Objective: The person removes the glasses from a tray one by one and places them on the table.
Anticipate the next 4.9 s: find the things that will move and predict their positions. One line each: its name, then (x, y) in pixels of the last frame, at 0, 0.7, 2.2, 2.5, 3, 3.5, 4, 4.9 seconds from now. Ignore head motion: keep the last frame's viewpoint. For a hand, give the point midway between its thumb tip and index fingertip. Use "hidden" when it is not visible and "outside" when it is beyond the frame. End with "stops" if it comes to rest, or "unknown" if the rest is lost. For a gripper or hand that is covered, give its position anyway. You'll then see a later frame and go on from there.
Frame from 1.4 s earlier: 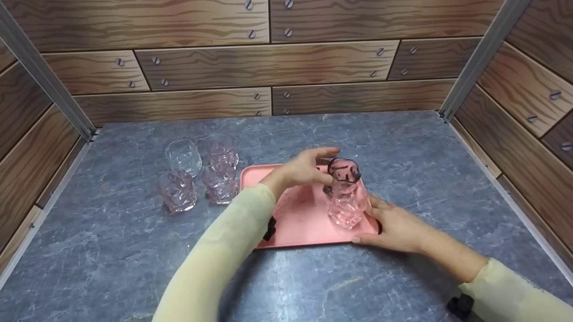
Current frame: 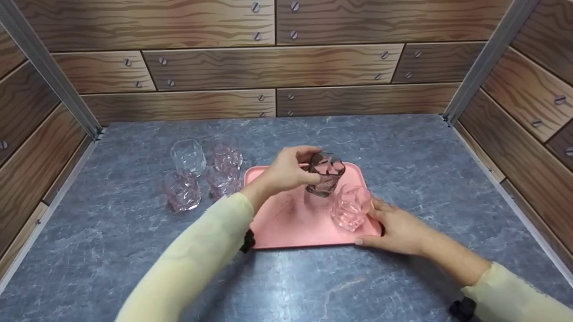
dark smoky faceted glass: (325, 174) (296, 179) (220, 215) (220, 217) stops
left hand: (328, 170) (298, 175) (226, 213) (225, 216) (226, 217) (225, 219) (231, 200) (355, 200)

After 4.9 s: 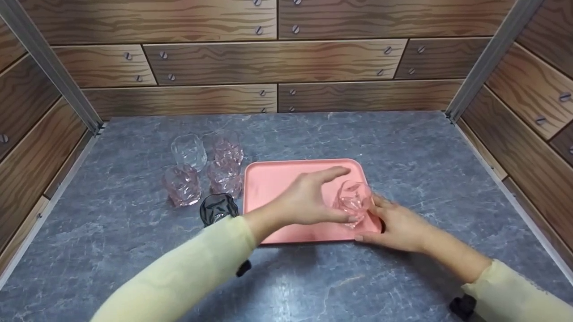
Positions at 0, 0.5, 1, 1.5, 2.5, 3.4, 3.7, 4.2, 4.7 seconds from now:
clear pinkish faceted glass: (353, 204) (353, 204) (353, 203) (354, 203) (328, 180) (206, 174) (179, 190) (173, 209) (175, 219)
left hand: (356, 196) (366, 197) (365, 201) (365, 200) (340, 175) (216, 171) (194, 184) (187, 203) (189, 209)

